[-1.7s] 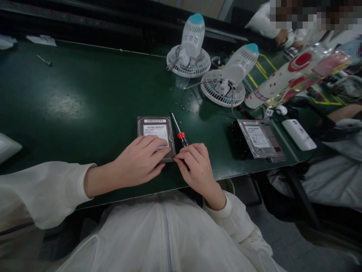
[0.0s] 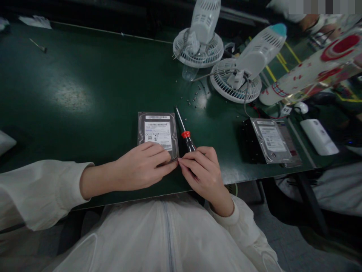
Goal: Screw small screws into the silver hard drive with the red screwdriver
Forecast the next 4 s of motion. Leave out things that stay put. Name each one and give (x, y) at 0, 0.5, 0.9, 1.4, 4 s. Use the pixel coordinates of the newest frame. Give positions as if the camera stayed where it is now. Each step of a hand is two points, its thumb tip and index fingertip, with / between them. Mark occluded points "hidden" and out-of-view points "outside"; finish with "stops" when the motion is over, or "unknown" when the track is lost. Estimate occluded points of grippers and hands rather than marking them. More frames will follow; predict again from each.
red and black screwdriver: (188, 142) (188, 142) (188, 142) (188, 142) (227, 102)
small screw: (178, 159) (179, 162) (180, 162) hidden (173, 147)
left hand: (167, 167)/(174, 163) (166, 168)/(174, 164) (166, 165)/(174, 165) (164, 160)/(175, 159) (162, 154)/(176, 152)
right hand: (183, 164)/(178, 162) (183, 165)/(181, 166) (185, 165)/(181, 166) (180, 157)/(191, 142) (215, 85)/(217, 45)

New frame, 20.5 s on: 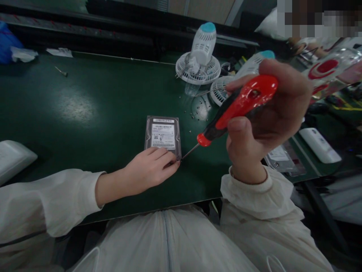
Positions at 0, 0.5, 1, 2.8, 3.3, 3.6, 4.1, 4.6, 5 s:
right hand: (230, 134)/(273, 71) (250, 116)/(259, 68) unknown

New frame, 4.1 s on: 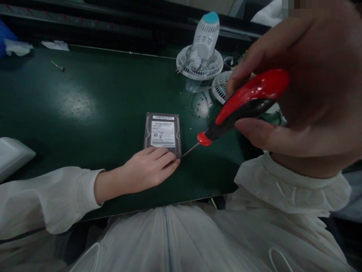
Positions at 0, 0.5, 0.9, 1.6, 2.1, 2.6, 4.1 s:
red and black screwdriver: (228, 119) (220, 115) (222, 113) (223, 115) (230, 118) stops
right hand: (231, 132)/(234, 87) (215, 99)/(222, 86) (213, 93)/(227, 88) (224, 115)/(214, 90) (227, 108)/(217, 93) (241, 118)/(218, 89) (239, 121)/(238, 87)

